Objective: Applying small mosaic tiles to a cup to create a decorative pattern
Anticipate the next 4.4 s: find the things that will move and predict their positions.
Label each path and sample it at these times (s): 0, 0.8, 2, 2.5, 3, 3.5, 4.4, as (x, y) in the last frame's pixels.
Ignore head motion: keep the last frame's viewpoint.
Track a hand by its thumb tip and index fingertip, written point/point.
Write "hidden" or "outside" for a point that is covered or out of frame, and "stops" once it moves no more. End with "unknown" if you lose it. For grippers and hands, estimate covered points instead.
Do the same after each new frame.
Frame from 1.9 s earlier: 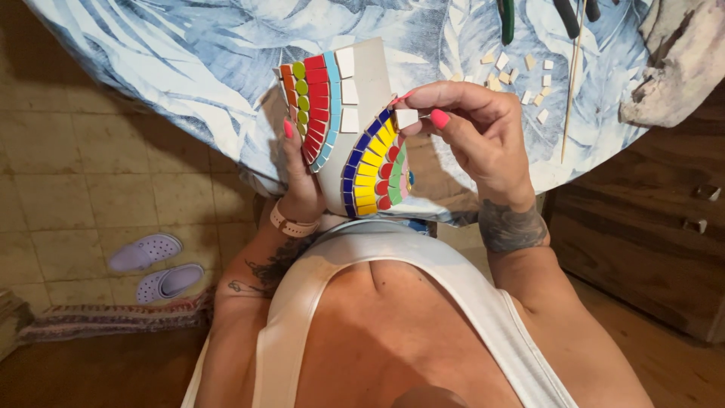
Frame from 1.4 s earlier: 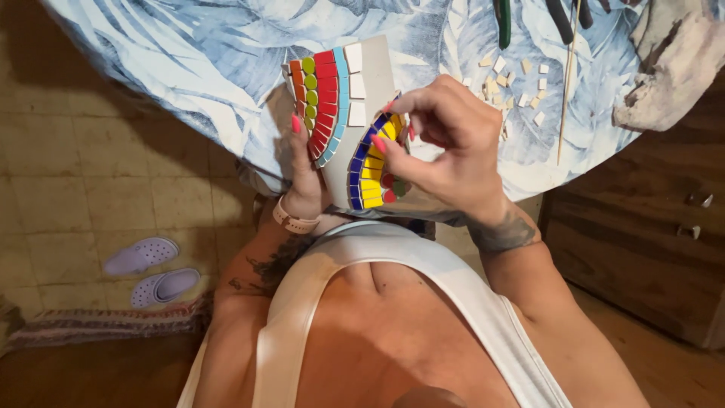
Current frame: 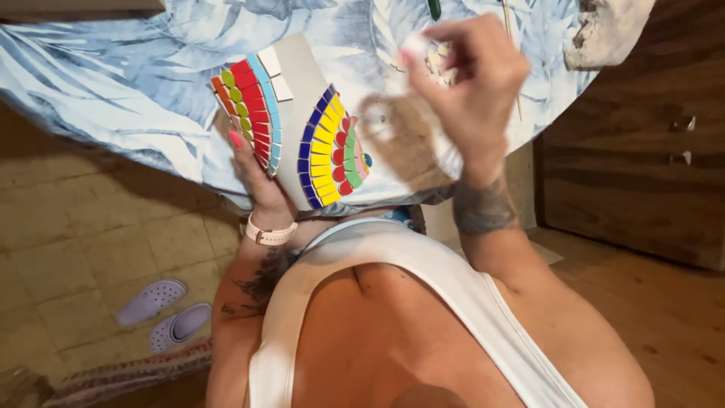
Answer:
white trapezoid tile: (415, 48) (373, 88) (300, 128) (282, 134) (291, 129) (290, 123) (286, 117)
left hand: (232, 141)/(279, 88) (236, 140)/(267, 97) (236, 140)/(277, 95) (238, 140)/(286, 96) (241, 138)/(271, 101) (245, 138)/(280, 103) (242, 138)/(280, 102)
right hand: (406, 51)/(423, 43) (372, 102)/(367, 51) (312, 135)/(308, 126) (293, 139)/(292, 128) (291, 148)/(307, 119) (289, 135)/(304, 116) (289, 129)/(300, 115)

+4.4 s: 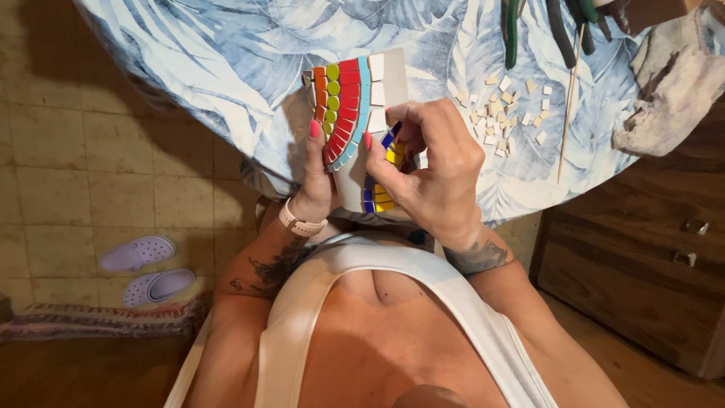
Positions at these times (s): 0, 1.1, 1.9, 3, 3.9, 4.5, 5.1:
right hand: (375, 132)/(392, 122) (375, 131)/(391, 123) (375, 131)/(391, 123) (376, 134)/(391, 120) (406, 107)/(396, 102) (369, 138)/(383, 106) (373, 141)/(384, 123)

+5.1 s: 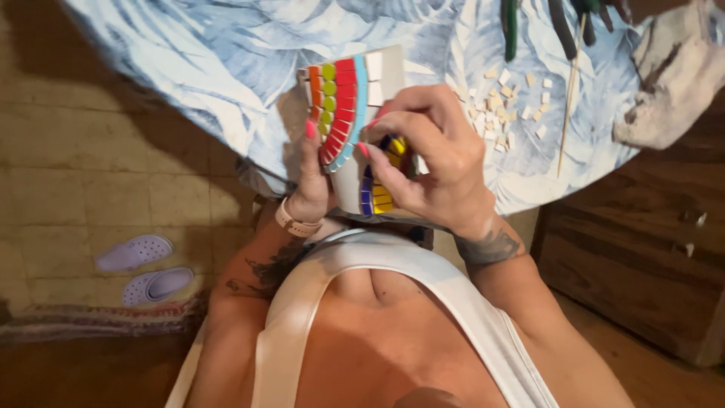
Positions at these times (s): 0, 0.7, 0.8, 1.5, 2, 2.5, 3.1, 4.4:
grey cup with colorful mosaic: (356, 128) (366, 117) (366, 117) (365, 112) (359, 124) (358, 124) (357, 129) (356, 134)
small white tile: hidden hidden hidden hidden hidden hidden (422, 141) (376, 124)
left hand: (308, 127)/(342, 97) (313, 126)/(400, 104) (316, 123)/(398, 98) (319, 121)/(384, 84) (304, 126)/(353, 97) (304, 127)/(355, 92) (302, 127)/(351, 92) (306, 127)/(361, 97)
right hand: (367, 140)/(378, 121) (561, 123)/(558, 125) (555, 118)/(556, 117) (486, 108)/(491, 106) (463, 110)/(473, 113) (459, 118)/(468, 110) (431, 133)/(437, 129) (391, 106)/(394, 94)

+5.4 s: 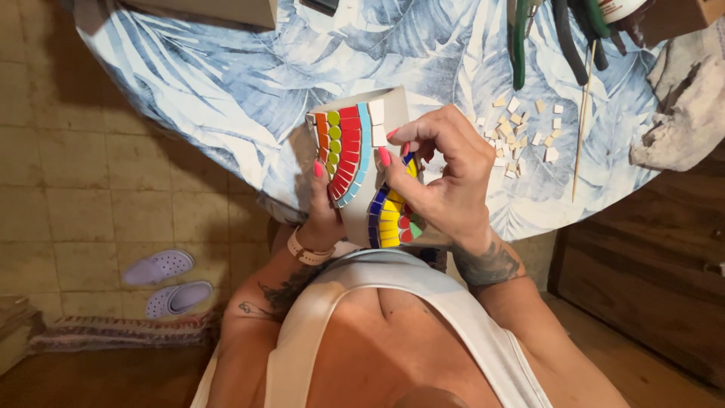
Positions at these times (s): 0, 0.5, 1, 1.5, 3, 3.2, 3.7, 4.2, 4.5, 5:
small white tile: hidden hidden (385, 163) (382, 162) (375, 157) (376, 154) (376, 155) (375, 153) (375, 153) (464, 159)
left hand: (317, 164)/(364, 135) (315, 164)/(371, 135) (316, 167)/(371, 139) (316, 163)/(359, 134) (318, 165)/(359, 136) (319, 163)/(361, 135) (318, 163)/(361, 137) (319, 164)/(360, 138) (319, 163)/(361, 137) (312, 159)/(386, 133)
right hand: (385, 144)/(394, 142) (387, 141)/(393, 139) (402, 168)/(405, 153) (390, 166)/(397, 161) (384, 164)/(392, 167) (386, 162)/(395, 166) (386, 162)/(394, 166) (384, 162)/(392, 166) (385, 161)/(392, 164) (458, 160)/(466, 166)

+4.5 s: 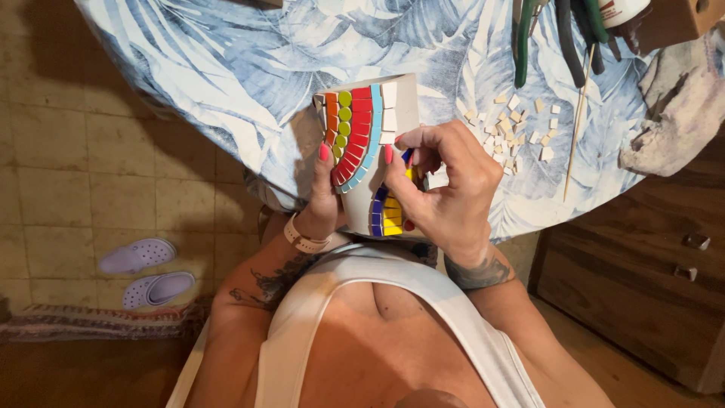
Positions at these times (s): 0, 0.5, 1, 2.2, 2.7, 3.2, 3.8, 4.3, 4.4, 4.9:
grey cup with colorful mosaic: (370, 154) (371, 153) (393, 168) (367, 134) (366, 137) stops
small white tile: (387, 138) (475, 149) hidden (381, 118) (384, 123) (387, 134) stops
left hand: (323, 149)/(366, 126) (320, 142)/(394, 121) (353, 150)/(406, 134) (270, 123)/(301, 118) (323, 114)/(369, 106) (321, 132)/(364, 124) (323, 132)/(357, 120) stops
right hand: (397, 147)/(405, 150) (469, 150)/(476, 156) (488, 185)/(492, 194) (467, 167)/(466, 164) (408, 158)/(400, 145) (394, 164)/(382, 146) stops

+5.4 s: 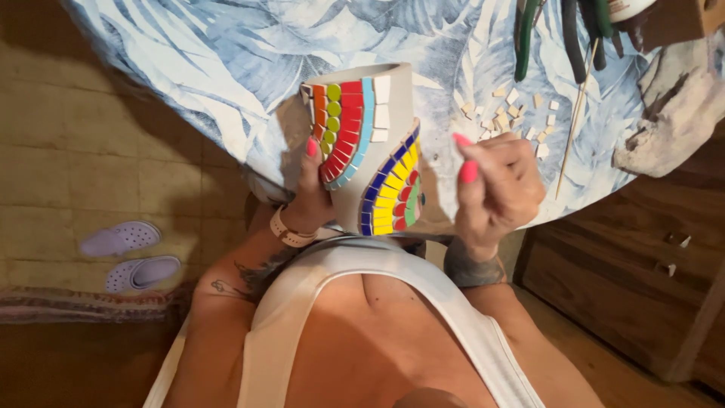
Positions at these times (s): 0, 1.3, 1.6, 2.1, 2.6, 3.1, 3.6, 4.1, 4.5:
grey cup with colorful mosaic: (362, 150) (357, 133) (362, 135) (374, 149) (367, 142) stops
small white tile: (379, 135) (348, 120) (356, 124) (374, 133) (365, 129) stops
left hand: (323, 138)/(379, 119) (318, 142)/(367, 89) (324, 151)/(379, 98) (318, 164)/(395, 118) (314, 157)/(387, 109) (315, 154)/(384, 108) (312, 155)/(375, 105) (304, 155)/(357, 103) (309, 150)/(370, 101)
right hand: (468, 169)/(462, 148) (510, 157)/(516, 153) (494, 152)/(505, 153) (528, 153)/(523, 156) (506, 156)/(506, 155) (498, 130)/(508, 121) (493, 121)/(496, 122) (492, 136)/(504, 135) (483, 137)/(520, 121)

